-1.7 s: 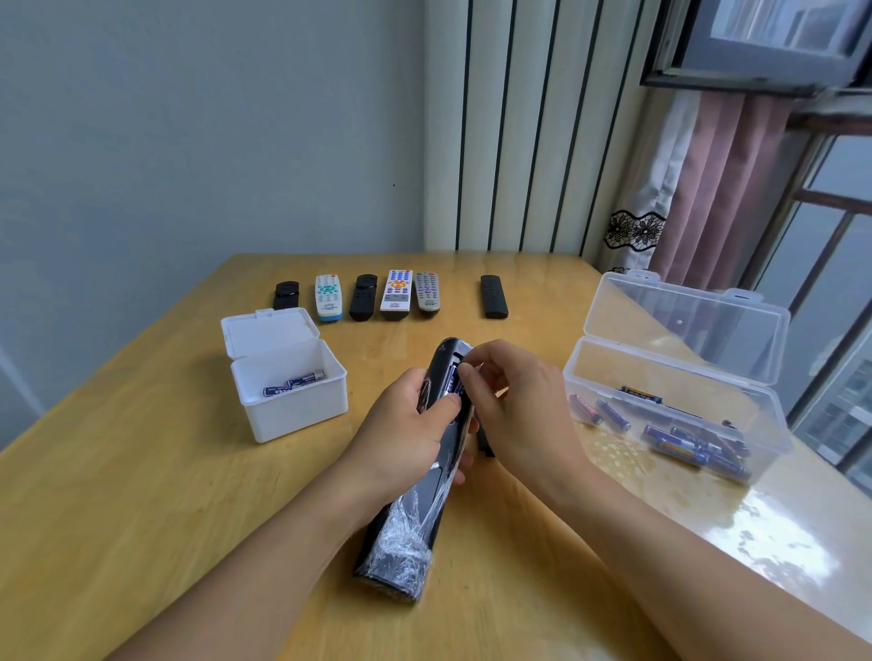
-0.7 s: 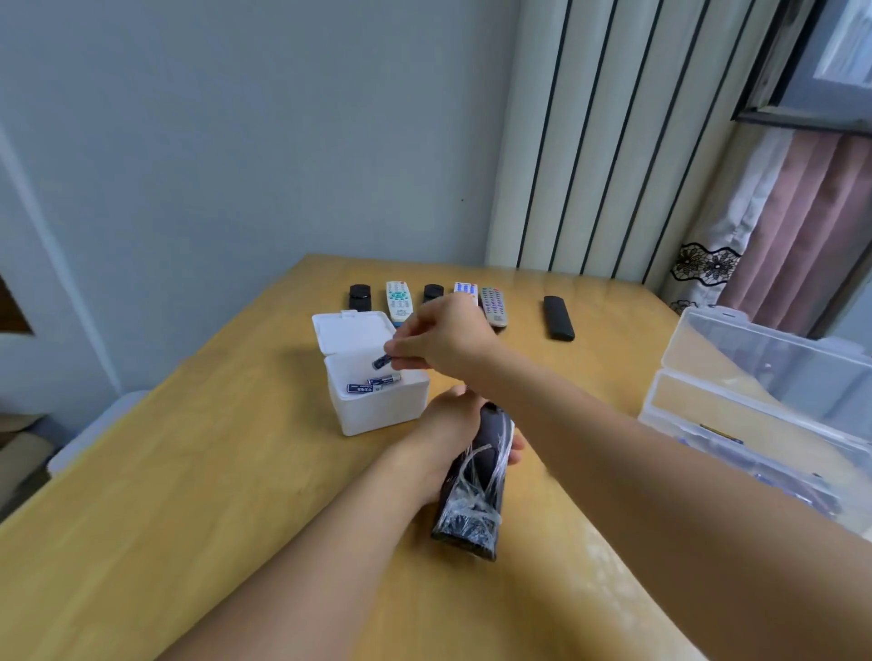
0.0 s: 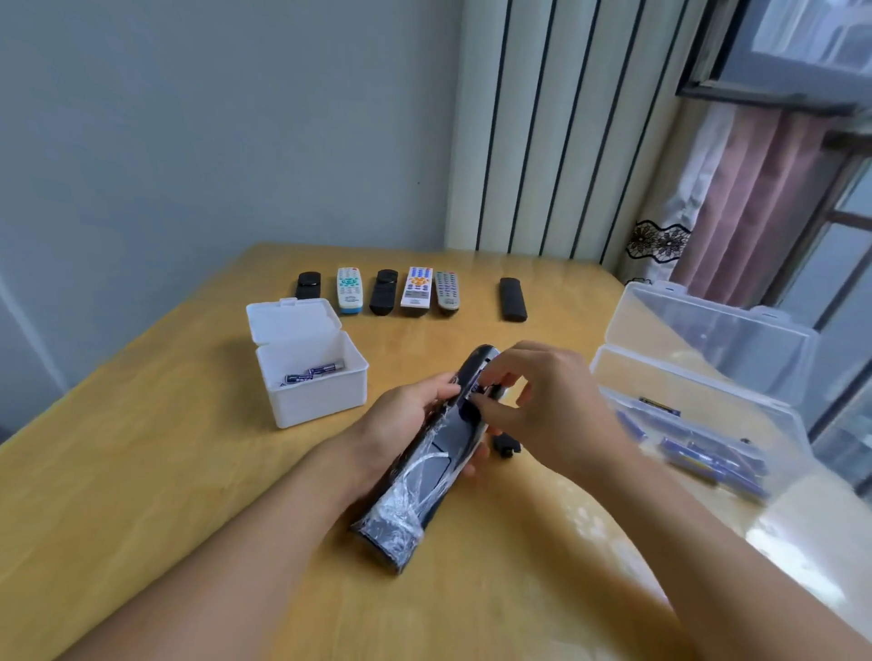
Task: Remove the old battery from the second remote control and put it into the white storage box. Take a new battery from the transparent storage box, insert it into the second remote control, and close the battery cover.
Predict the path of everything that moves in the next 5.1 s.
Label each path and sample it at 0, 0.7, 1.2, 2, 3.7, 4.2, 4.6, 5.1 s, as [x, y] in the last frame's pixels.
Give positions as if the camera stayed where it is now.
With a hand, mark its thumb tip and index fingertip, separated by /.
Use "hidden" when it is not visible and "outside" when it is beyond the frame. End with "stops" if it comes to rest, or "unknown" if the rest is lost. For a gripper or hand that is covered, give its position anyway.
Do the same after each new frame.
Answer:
long black remote in plastic wrap: [428, 457] [432, 470] [435, 466] [432, 459] [417, 456] [461, 462] stops
left hand: [457, 387]/[497, 400] [471, 391]/[489, 412] [466, 390]/[482, 406] [468, 388]/[475, 392] [429, 378]/[448, 387] [489, 401]/[501, 408] stops
right hand: [474, 400]/[478, 392] [483, 412]/[496, 411] [473, 410]/[481, 415] [478, 397]/[477, 394] [336, 336]/[335, 323] [633, 401]/[616, 399] [593, 420]/[589, 407] [579, 412]/[588, 406]

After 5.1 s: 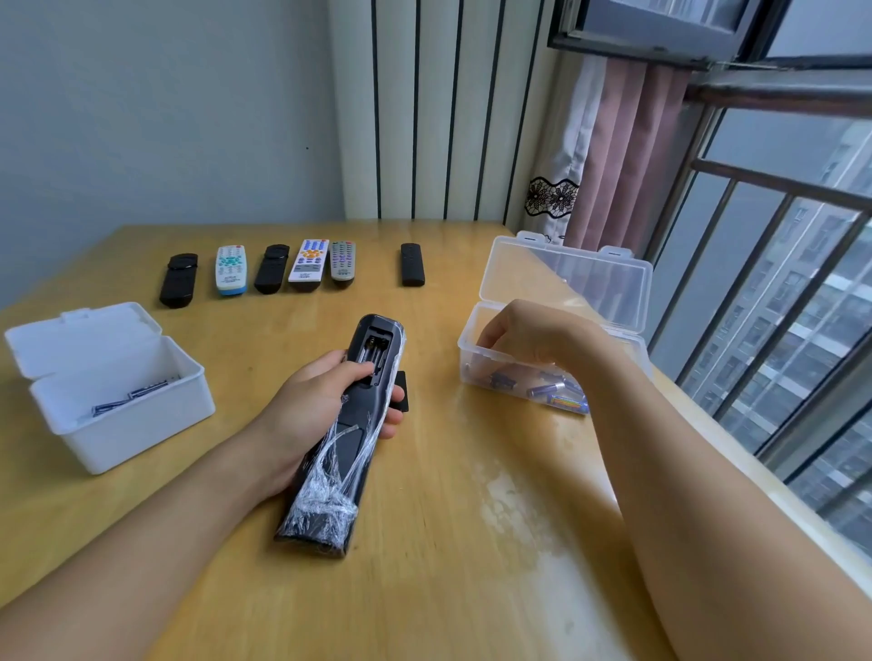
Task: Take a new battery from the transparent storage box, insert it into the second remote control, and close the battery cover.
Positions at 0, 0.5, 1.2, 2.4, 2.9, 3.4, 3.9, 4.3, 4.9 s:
red battery: hidden hidden hidden hidden hidden [462, 306] [367, 343] [356, 349] [358, 348]
left hand: [369, 366]/[385, 374] [371, 363]/[387, 373] [378, 357]/[391, 367] [377, 355]/[389, 367] [363, 347]/[388, 370] [347, 335]/[393, 374] [349, 346]/[387, 373] [349, 347]/[375, 361] [359, 350]/[381, 359]
right hand: [466, 366]/[475, 359] [522, 342]/[516, 335] [543, 362]/[536, 353] [478, 384]/[468, 367] [504, 347]/[494, 361] [462, 284]/[456, 279] [375, 334]/[383, 333] [364, 362]/[362, 357] [364, 357]/[356, 347]

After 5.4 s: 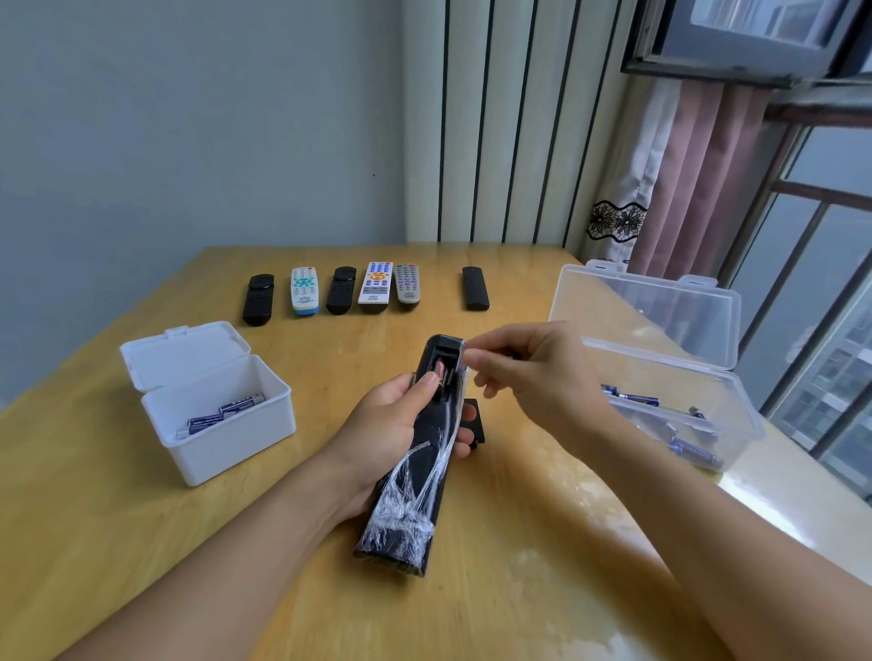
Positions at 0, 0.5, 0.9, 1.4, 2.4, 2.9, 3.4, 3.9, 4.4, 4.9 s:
long black remote in plastic wrap: [420, 452] [422, 455] [426, 452] [426, 448] [421, 449] [427, 455] [425, 450] [427, 451] [426, 455] [395, 437]
red battery: [439, 371] [437, 377] [436, 366] [437, 364] [437, 362] [446, 368] [437, 359] [446, 359] [445, 363] [405, 352]
red battery: hidden hidden hidden [477, 343] [469, 351] [455, 365] [449, 358] [456, 359] [454, 364] [415, 352]
left hand: [439, 373]/[463, 387] [433, 374]/[459, 389] [440, 371]/[456, 384] [440, 368]/[457, 381] [439, 371]/[455, 377] [434, 378]/[465, 383] [452, 370]/[457, 363] [459, 373]/[464, 364] [458, 377]/[463, 370] [419, 363]/[423, 364]
right hand: [469, 356]/[466, 352] [446, 386]/[431, 375] [457, 362]/[442, 365] [482, 348]/[453, 330] [478, 327]/[481, 332] [456, 347]/[463, 347] [461, 331]/[456, 332] [462, 338]/[452, 342] [459, 348]/[448, 340] [462, 338]/[465, 315]

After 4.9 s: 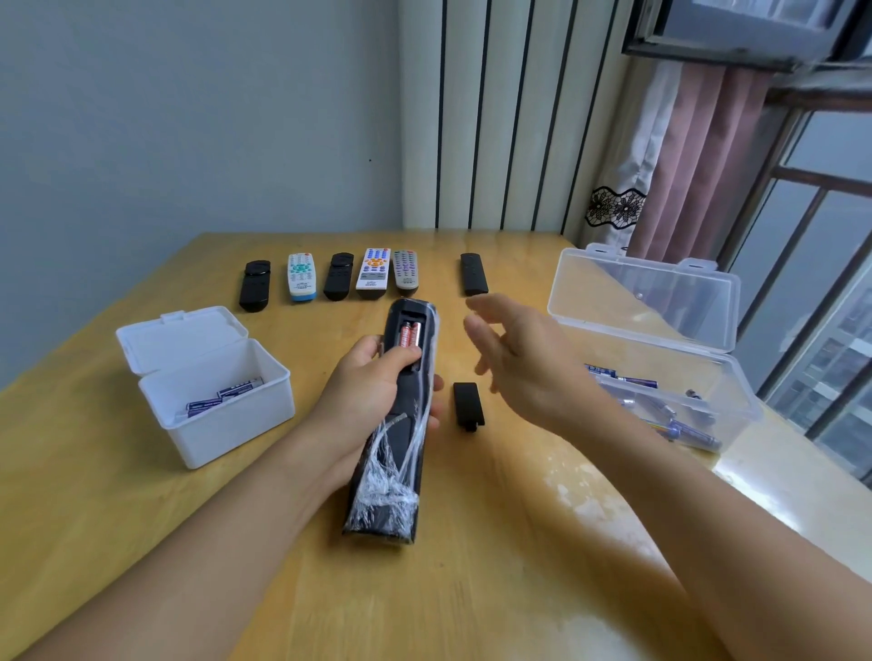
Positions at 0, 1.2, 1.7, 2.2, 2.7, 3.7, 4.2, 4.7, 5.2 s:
long black remote in plastic wrap: [395, 420] [405, 431] [406, 430] [408, 425] [399, 411] [375, 426] [419, 183] [416, 257] [430, 275]
black battery cover: [467, 405] [435, 355] [432, 356] [430, 353] [413, 349] [442, 343] hidden hidden hidden
left hand: [419, 346]/[422, 347] [411, 338]/[444, 355] [420, 343]/[440, 351] [425, 343]/[434, 359] [411, 332]/[421, 339] [437, 360]/[460, 342] [387, 330]/[393, 319] [398, 349]/[415, 346] [395, 354]/[417, 350]
right hand: [462, 320]/[465, 298] [413, 379]/[430, 329] [418, 379]/[421, 331] [417, 365]/[422, 328] [422, 379]/[402, 313] [446, 318]/[433, 319] [454, 191]/[448, 168] [442, 293]/[434, 268] [401, 277]/[413, 267]

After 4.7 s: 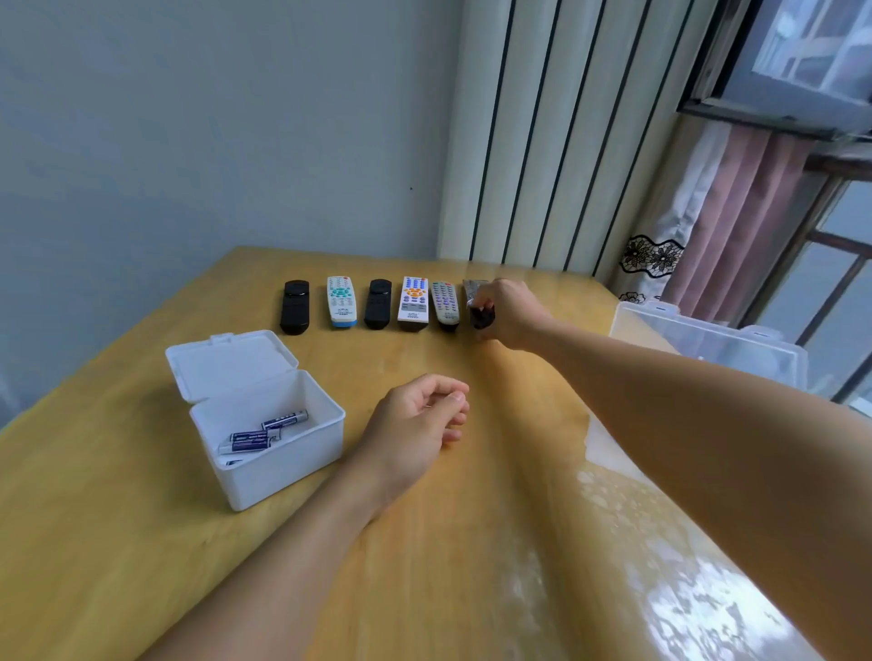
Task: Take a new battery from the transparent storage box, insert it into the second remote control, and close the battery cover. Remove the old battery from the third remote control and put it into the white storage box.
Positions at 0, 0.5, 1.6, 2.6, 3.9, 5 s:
long black remote in plastic wrap: [477, 300] [486, 316] stops
rounded gray remote with black back: [446, 304] [443, 305] [448, 441] [462, 459] [455, 461] [473, 474]
black battery cover with white label: hidden hidden [491, 407] [486, 416] [511, 440] [511, 440]
silver battery: hidden hidden hidden hidden [466, 416] [484, 416]
left hand: [452, 394]/[469, 392] [447, 398]/[471, 396] [473, 374]/[530, 423] [473, 399]/[496, 429] [466, 402]/[493, 429] [491, 421]/[502, 442]
right hand: [484, 332]/[478, 306] [443, 312]/[456, 302] [485, 357]/[491, 393] [480, 456]/[480, 394] [507, 421]/[508, 405] [501, 400]/[496, 412]

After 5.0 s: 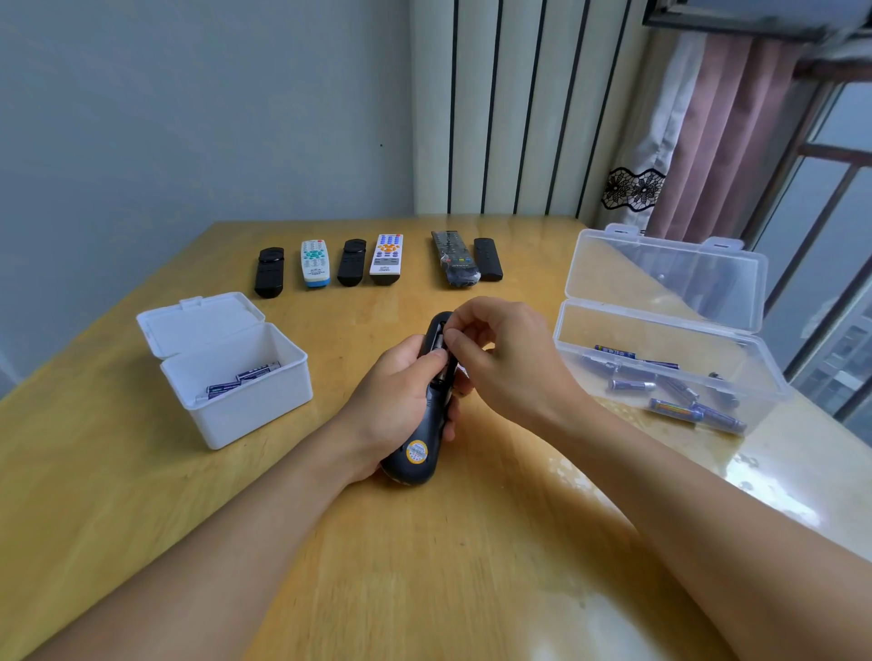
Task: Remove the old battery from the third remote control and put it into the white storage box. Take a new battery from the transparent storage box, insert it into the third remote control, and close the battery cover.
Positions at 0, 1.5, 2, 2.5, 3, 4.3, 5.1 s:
rounded gray remote with black back: [429, 399] [387, 410] [413, 379] [416, 384] [410, 379] [430, 373] [445, 382]
silver battery: [439, 346] [238, 367] hidden hidden hidden hidden hidden
left hand: [446, 351]/[458, 369] [372, 379]/[362, 370] [411, 333]/[442, 344] [421, 340]/[448, 361] [413, 337]/[437, 352] [430, 336]/[445, 346] [463, 344]/[481, 349]
right hand: [455, 331]/[451, 342] [232, 341]/[259, 348] [437, 362]/[438, 354] [433, 370]/[434, 366] [437, 364]/[425, 351] [563, 258]/[562, 291] [652, 347]/[615, 351]

